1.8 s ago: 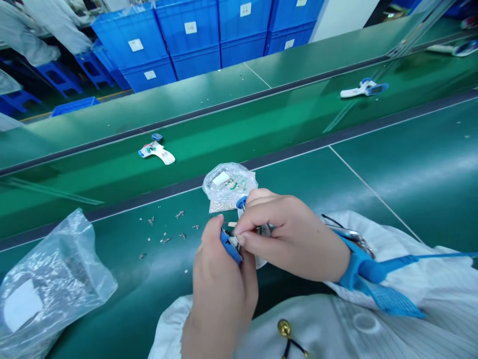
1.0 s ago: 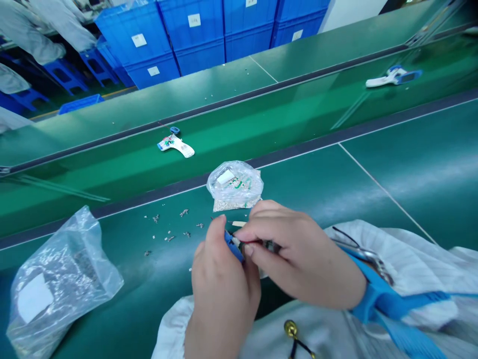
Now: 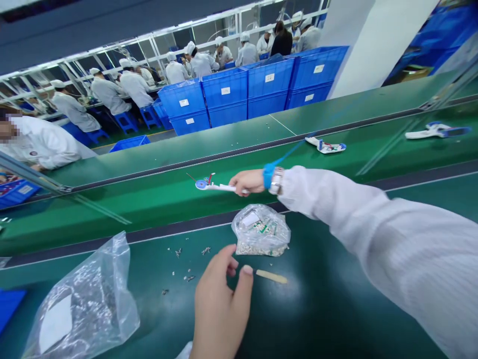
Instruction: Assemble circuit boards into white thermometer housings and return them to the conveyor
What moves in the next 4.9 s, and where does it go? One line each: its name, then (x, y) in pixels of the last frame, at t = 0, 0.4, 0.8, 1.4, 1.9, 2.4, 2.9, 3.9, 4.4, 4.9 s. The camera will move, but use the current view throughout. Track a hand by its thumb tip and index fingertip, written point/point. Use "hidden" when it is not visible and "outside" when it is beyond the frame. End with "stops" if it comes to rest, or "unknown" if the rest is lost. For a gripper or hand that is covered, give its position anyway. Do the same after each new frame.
white thermometer housing with circuit board: (215, 185) (299, 257) (306, 280) (282, 300) (296, 302) (286, 312) (298, 323) (293, 294) (306, 323) (299, 311)
left hand: (242, 262)/(235, 246) (259, 265)/(245, 243) (279, 291)/(265, 248) (273, 284)/(261, 261) (280, 297)/(275, 282) (278, 286)/(272, 272) (260, 255)/(261, 252) (269, 289)/(247, 245) (272, 307)/(266, 262) (291, 311)/(269, 267)
right hand: (223, 189)/(224, 191) (325, 305)/(294, 308) (333, 327)/(300, 337) (282, 263)/(275, 258) (277, 262)/(283, 276) outside/(251, 254) (284, 307)/(259, 253) (278, 270)/(289, 296) (282, 284)/(310, 319) (289, 292)/(329, 332)

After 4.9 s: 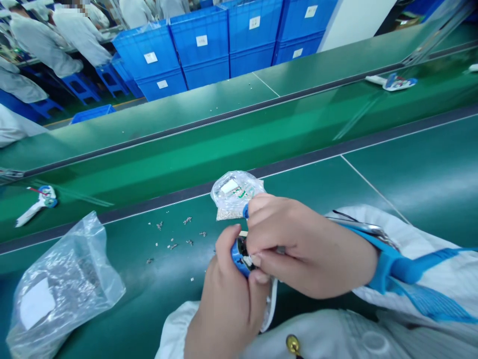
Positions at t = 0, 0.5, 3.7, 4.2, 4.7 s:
white thermometer housing with circuit board: (255, 261) (253, 254) (326, 108) stops
white thermometer housing with circuit board: (474, 68) (474, 68) (431, 160) (312, 250) (176, 290)
left hand: (257, 261)/(239, 228) (253, 255)/(234, 228) (418, 218)/(384, 211) (275, 231)/(263, 205) (142, 283)/(198, 236)
right hand: (251, 246)/(284, 273) (259, 244)/(274, 269) (453, 188)/(453, 174) (313, 274)/(328, 258) (248, 294)/(237, 282)

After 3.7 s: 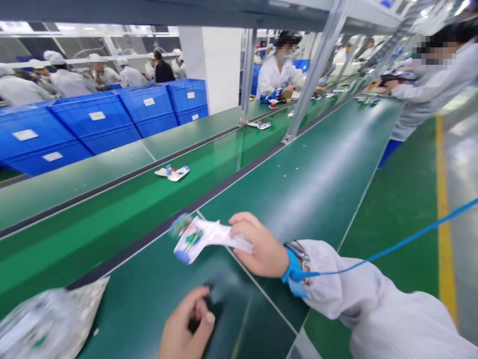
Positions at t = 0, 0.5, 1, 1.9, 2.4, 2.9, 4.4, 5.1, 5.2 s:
right hand: (242, 245)/(233, 237) outside unknown

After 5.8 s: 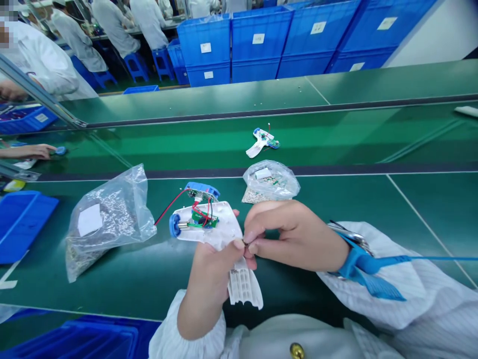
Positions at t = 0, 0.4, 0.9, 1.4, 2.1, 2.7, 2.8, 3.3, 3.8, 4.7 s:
white thermometer housing with circuit board: (222, 234) (266, 219) (293, 216) (291, 211) (296, 216) (300, 220) (301, 218) (356, 168) (341, 124) (328, 89)
white thermometer housing with circuit board: (262, 143) (262, 143) (262, 143) (262, 143) (262, 143) (262, 143) (262, 143) (262, 143) (316, 144) (273, 243)
left hand: (249, 233)/(242, 215) (257, 213)/(257, 220) (262, 201)/(272, 205) (263, 200)/(272, 211) unknown
right hand: (249, 241)/(248, 251) (274, 235)/(282, 250) (297, 249)/(303, 261) (291, 242)/(292, 251) (310, 247)/(301, 253) (314, 262)/(292, 260) (315, 262)/(293, 258) (326, 197)/(315, 199) (334, 129)/(341, 127) (320, 205)/(310, 199)

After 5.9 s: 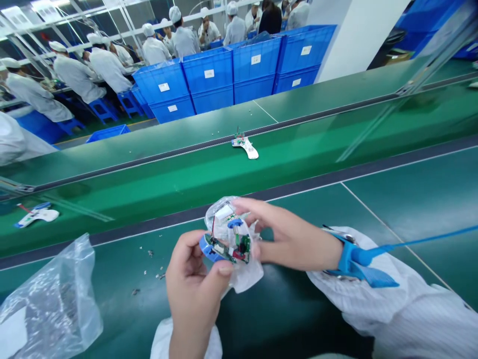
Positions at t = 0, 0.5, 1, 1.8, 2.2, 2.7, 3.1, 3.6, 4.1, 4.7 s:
white thermometer housing with circuit board: (240, 257) (251, 278) (250, 279) (272, 247) (282, 255) (283, 254) (285, 263) (285, 265) (257, 247) (254, 260)
left hand: (231, 252)/(214, 238) (201, 234)/(212, 226) (209, 230)/(215, 224) (228, 242)/(225, 218) (243, 253)/(242, 227) (252, 259)/(247, 225) (255, 264)/(244, 227) (256, 274)/(240, 227) (250, 268)/(231, 231) (250, 264)/(231, 236)
right hand: (244, 248)/(229, 202) (244, 263)/(219, 225) (244, 246)/(237, 244) (257, 225)/(265, 240) (258, 240)/(268, 262) (261, 241)/(270, 262) (257, 244)/(261, 263) (257, 244)/(262, 265) (252, 246)/(250, 267) (264, 263)/(258, 283)

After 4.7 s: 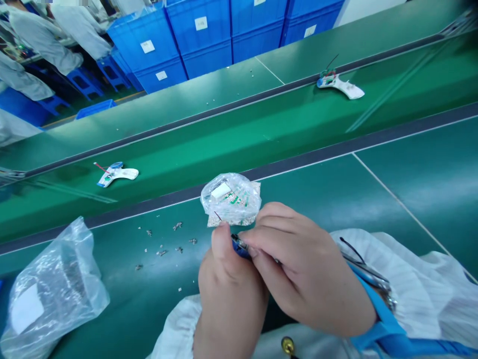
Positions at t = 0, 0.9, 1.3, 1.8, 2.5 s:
white thermometer housing with circuit board: (246, 246) (262, 142) stops
white thermometer housing with circuit board: (118, 175) (118, 175) (74, 214) outside outside
left hand: (245, 244)/(223, 217) (208, 286)/(212, 235) (168, 267)/(175, 235) outside/(31, 258) outside
right hand: (259, 245)/(252, 265) (154, 172)/(156, 165) unknown

